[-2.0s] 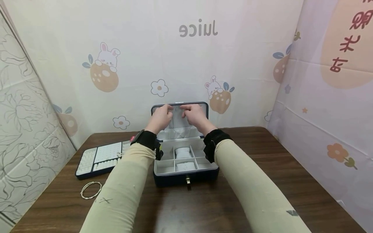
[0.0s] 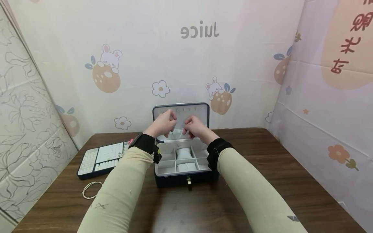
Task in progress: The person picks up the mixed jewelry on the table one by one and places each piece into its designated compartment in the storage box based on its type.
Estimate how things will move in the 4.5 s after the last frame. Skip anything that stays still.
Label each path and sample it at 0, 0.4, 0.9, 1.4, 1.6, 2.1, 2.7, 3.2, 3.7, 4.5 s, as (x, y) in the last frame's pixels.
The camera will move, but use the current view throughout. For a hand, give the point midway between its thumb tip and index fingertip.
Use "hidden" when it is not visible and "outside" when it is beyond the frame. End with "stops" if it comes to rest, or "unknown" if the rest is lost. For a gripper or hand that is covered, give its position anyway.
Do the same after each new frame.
left hand: (180, 120) (181, 128) (184, 136) (184, 141) (185, 143) (185, 146) (181, 139) (177, 132) (177, 136) (176, 142)
right hand: (190, 125) (187, 131) (184, 136) (183, 140) (183, 140) (183, 140) (184, 141) (187, 139) (189, 130) (187, 120)

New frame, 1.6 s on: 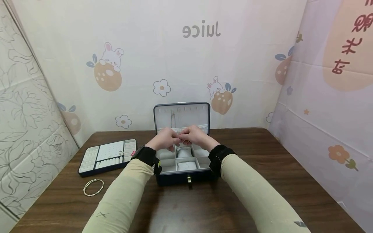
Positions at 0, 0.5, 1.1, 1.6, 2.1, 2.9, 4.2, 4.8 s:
thin chain necklace: (180, 126) (180, 126) (180, 126) (181, 126) (183, 126) (182, 120) (181, 120) (179, 118)
left hand: (186, 142) (186, 145) (181, 137) (178, 131) (178, 135) (176, 141) (175, 142) (176, 136)
right hand: (184, 139) (183, 139) (185, 140) (188, 137) (189, 129) (187, 119) (191, 123) (200, 127)

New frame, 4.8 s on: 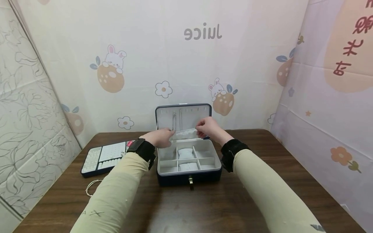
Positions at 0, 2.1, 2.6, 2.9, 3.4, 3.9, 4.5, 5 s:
silver bangle: (96, 188) (96, 188) (96, 188) (95, 188) (97, 195) (98, 195) (112, 183) (130, 160)
left hand: (178, 137) (110, 173) (105, 179) (104, 182) (106, 184) (106, 185) (117, 174) (134, 153)
right hand: (202, 129) (220, 152) stops

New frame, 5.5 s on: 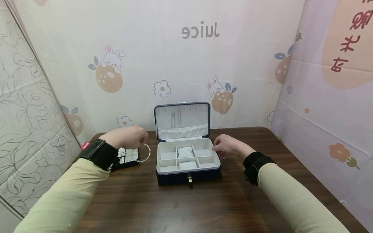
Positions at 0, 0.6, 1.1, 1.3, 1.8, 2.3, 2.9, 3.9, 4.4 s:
silver bangle: (141, 152) (157, 149) (165, 154) (166, 156) (167, 161) (167, 164) (167, 165) (168, 168) (168, 168)
left hand: (145, 145) (159, 141) (168, 146) (170, 149) (169, 154) (170, 158) (171, 159) (166, 154) (160, 147)

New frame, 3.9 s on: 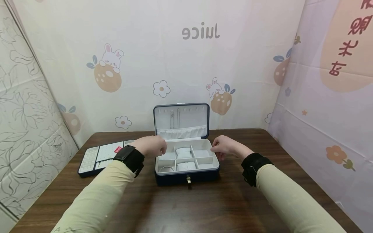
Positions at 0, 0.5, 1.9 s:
left hand: (165, 154) (159, 147) (103, 154)

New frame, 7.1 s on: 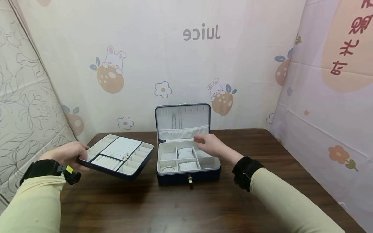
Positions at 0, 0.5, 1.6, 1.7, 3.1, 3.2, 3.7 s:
navy jewelry tray with white lining: (117, 156) (125, 154) (141, 147) (142, 147) (172, 138) (174, 138) (183, 139)
left hand: (91, 158) (101, 156) (120, 149) (121, 149) (149, 147) (151, 148) (162, 154)
right hand: (201, 141) (181, 154) (182, 144) (183, 142) (206, 134) (207, 133) (215, 134)

